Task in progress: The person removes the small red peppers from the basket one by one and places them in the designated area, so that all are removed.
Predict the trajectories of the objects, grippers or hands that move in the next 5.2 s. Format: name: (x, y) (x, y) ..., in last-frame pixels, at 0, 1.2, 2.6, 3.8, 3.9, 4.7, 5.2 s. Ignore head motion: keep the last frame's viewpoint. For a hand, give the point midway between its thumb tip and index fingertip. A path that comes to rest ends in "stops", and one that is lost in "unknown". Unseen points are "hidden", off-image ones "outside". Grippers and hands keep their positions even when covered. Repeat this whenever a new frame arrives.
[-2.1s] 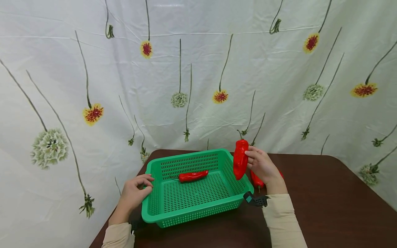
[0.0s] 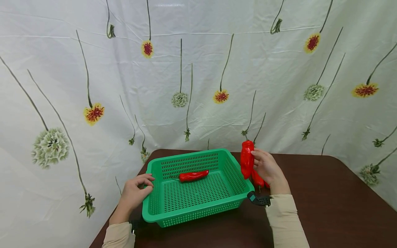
red pepper: (247, 159) (252, 160) (257, 161) (264, 160) (265, 160) (275, 164) (285, 166)
right hand: (242, 150) (247, 150) (251, 151) (257, 150) (258, 150) (269, 154) (278, 158)

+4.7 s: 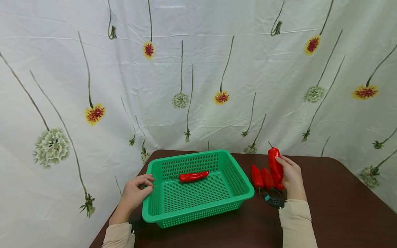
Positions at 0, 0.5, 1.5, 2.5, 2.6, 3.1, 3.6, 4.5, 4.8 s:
red pepper: (275, 165) (285, 167) (290, 176) (290, 180) stops
right hand: (269, 155) (278, 159) (285, 170) (285, 175) (285, 175) (284, 176) stops

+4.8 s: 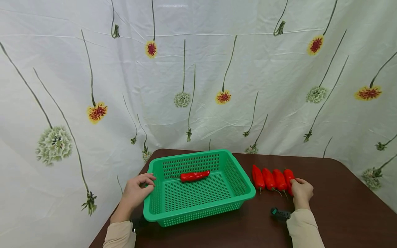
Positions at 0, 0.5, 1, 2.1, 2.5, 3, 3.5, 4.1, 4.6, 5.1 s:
right hand: (284, 179) (288, 178) (286, 169) (258, 151) (249, 150) (229, 157) (214, 160) (205, 159) (202, 164) (199, 163)

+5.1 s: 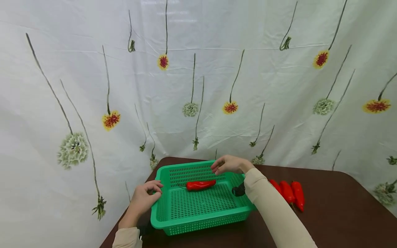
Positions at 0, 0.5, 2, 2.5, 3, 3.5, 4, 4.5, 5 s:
red pepper: (200, 185) (200, 185) (201, 185) (201, 184) (199, 186) (199, 187) (198, 190) (196, 193) (198, 198)
right hand: (206, 171) (203, 171) (200, 179) (199, 183) (199, 185) (198, 186) (196, 190) (196, 192) (198, 197)

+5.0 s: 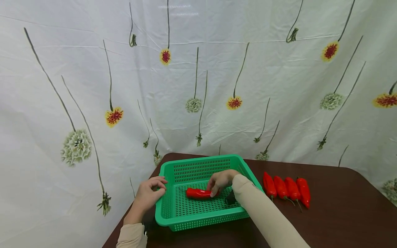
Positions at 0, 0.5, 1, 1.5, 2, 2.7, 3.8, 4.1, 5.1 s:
red pepper: (202, 194) (200, 196) (198, 189) (191, 180) (186, 175) (187, 169) (196, 164) (201, 164) (208, 169)
right hand: (202, 194) (200, 195) (198, 190) (190, 184) (186, 179) (187, 174) (195, 171) (199, 171) (206, 176)

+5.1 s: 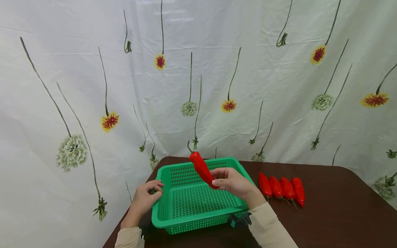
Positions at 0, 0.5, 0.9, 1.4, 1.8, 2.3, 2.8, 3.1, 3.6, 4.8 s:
red pepper: (203, 171) (207, 173) (214, 169) (222, 165) (226, 163) (231, 161) (234, 160) (236, 161) (241, 159) (250, 158)
right hand: (201, 177) (205, 179) (212, 177) (220, 172) (224, 170) (228, 169) (231, 168) (232, 168) (237, 166) (247, 164)

